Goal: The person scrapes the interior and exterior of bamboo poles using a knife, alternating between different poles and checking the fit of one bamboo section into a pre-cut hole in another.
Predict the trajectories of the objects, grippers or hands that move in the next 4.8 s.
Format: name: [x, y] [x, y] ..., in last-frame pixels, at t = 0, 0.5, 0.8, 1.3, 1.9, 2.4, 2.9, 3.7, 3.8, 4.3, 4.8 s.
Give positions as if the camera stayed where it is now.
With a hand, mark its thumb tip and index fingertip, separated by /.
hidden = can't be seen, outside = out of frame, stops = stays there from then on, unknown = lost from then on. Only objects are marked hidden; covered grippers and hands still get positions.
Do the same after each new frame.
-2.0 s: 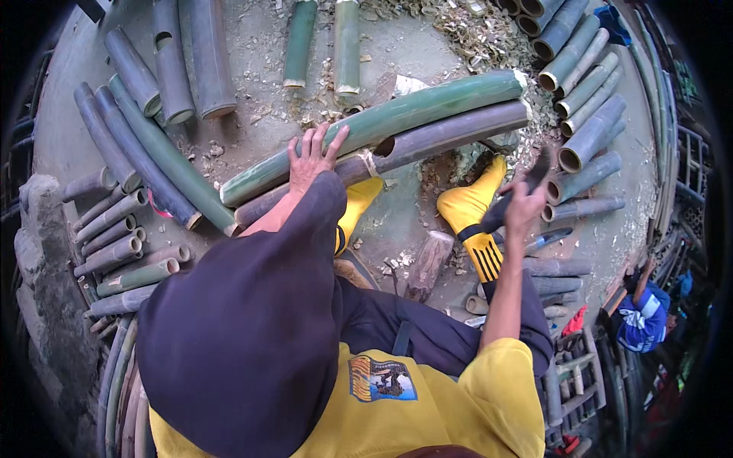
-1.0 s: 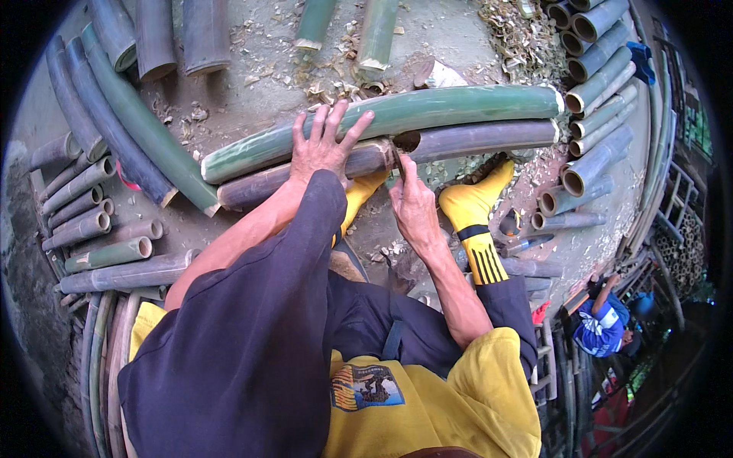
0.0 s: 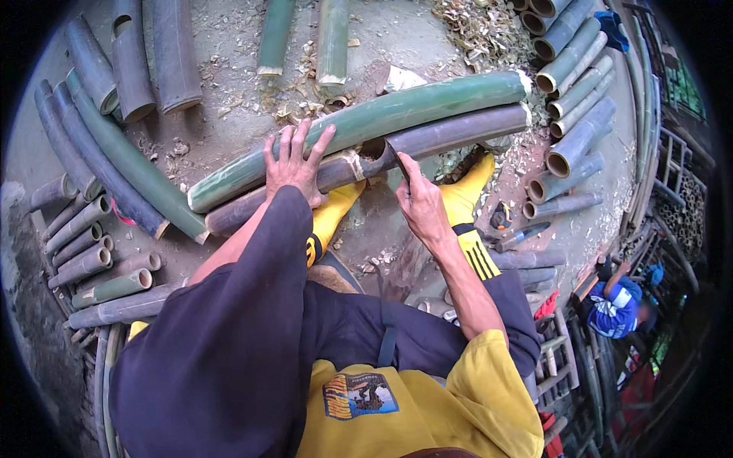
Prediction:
dark-bladed knife: [401, 166] [399, 166] [405, 155] [398, 168] [396, 167] [394, 168] [377, 186] [369, 181] stops
right hand: [401, 188]/[404, 151] [400, 185]/[401, 152] [401, 172]/[403, 135] [399, 181]/[402, 157] [397, 179]/[398, 157] [396, 182]/[398, 160] [379, 201]/[385, 177] [372, 195]/[372, 170] [372, 195]/[373, 170] [374, 196]/[372, 172] [370, 187]/[373, 168]

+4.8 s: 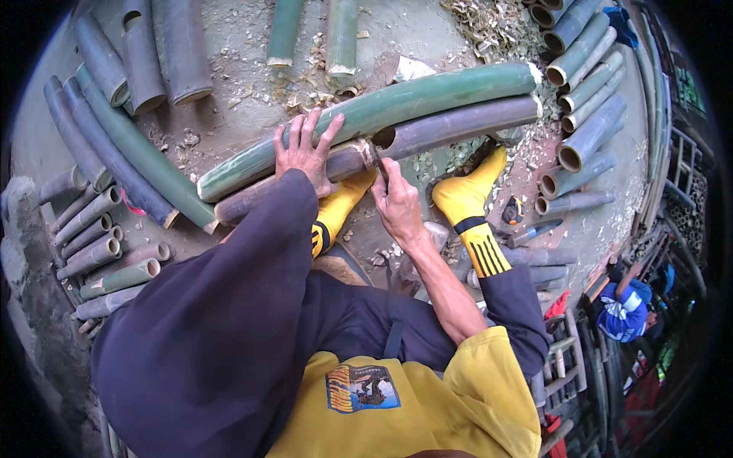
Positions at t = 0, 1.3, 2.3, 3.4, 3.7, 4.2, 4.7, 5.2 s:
dark-bladed knife: [381, 171] [372, 171] [371, 172] [516, 178] [509, 185] stops
dark purple bamboo pole with a hole: [377, 147] [377, 149] [377, 151] [394, 140] [370, 146] [384, 142] [433, 70] outside
long green bamboo pole: [364, 113] [365, 116] [367, 118] [383, 102] [358, 100] stops
left hand: [333, 184]/[340, 115] [330, 189]/[338, 119] [331, 190]/[339, 121] [325, 181]/[328, 115] [320, 171]/[324, 128] [298, 204]/[298, 161] [207, 104]/[231, 39] unknown
right hand: [380, 178]/[382, 159] [374, 182]/[376, 163] [373, 184]/[375, 166] [513, 163]/[523, 166] [524, 163]/[543, 161] [430, 182]/[439, 166] [550, 106]/[508, 68] [541, 2]/outside

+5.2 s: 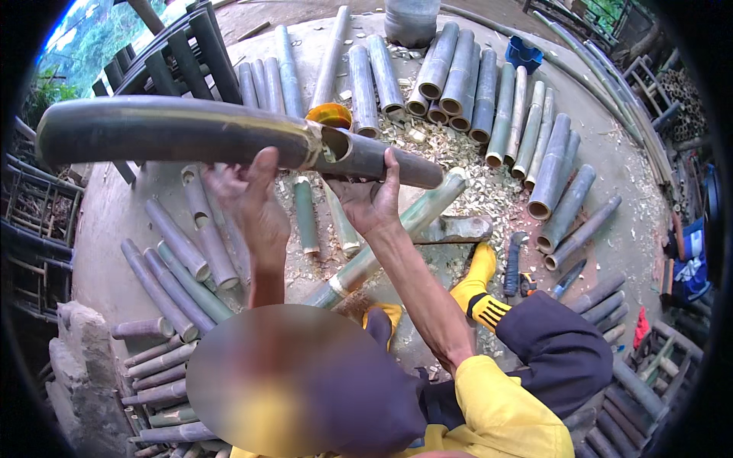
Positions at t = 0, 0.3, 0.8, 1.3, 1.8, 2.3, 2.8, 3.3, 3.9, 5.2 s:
dark purple bamboo pole with a hole: [326, 148] [357, 151] [372, 98] [271, 176] [267, 211] [262, 203] stops
long green bamboo pole: [372, 254] [372, 254] [372, 254] [372, 254] [362, 269] [382, 253] [439, 189] [444, 253] [433, 250] [432, 248]
left hand: [267, 156]/[223, 145] [364, 138]/[346, 118] [395, 85]/[376, 66] [240, 153]/[257, 141] [326, 316]/[309, 298] [342, 327]/[332, 300] [415, 282]/[397, 245] [391, 256]/[389, 226] [389, 249]/[394, 219] [408, 156]/[406, 161]
right hand: [397, 148]/[360, 140] [387, 194]/[368, 200] [423, 211]/[424, 204] [368, 285]/[377, 246] [313, 292]/[327, 274] [424, 236]/[435, 222] [432, 224]/[450, 201] [424, 285]/[443, 270] [418, 299]/[430, 288] [419, 305]/[431, 288]

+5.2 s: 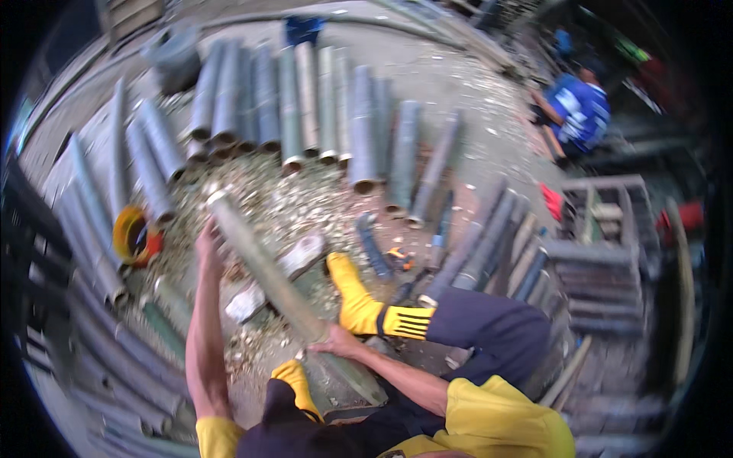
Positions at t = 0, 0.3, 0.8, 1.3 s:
long green bamboo pole: [289, 300] [312, 326] stops
left hand: [223, 218]/[228, 221] [229, 323]/[228, 315] [117, 445]/[100, 425] [306, 319]/[301, 316]
right hand: [319, 347]/[321, 322] [367, 341]/[370, 313] [585, 307]/[590, 294] [454, 317]/[457, 304]

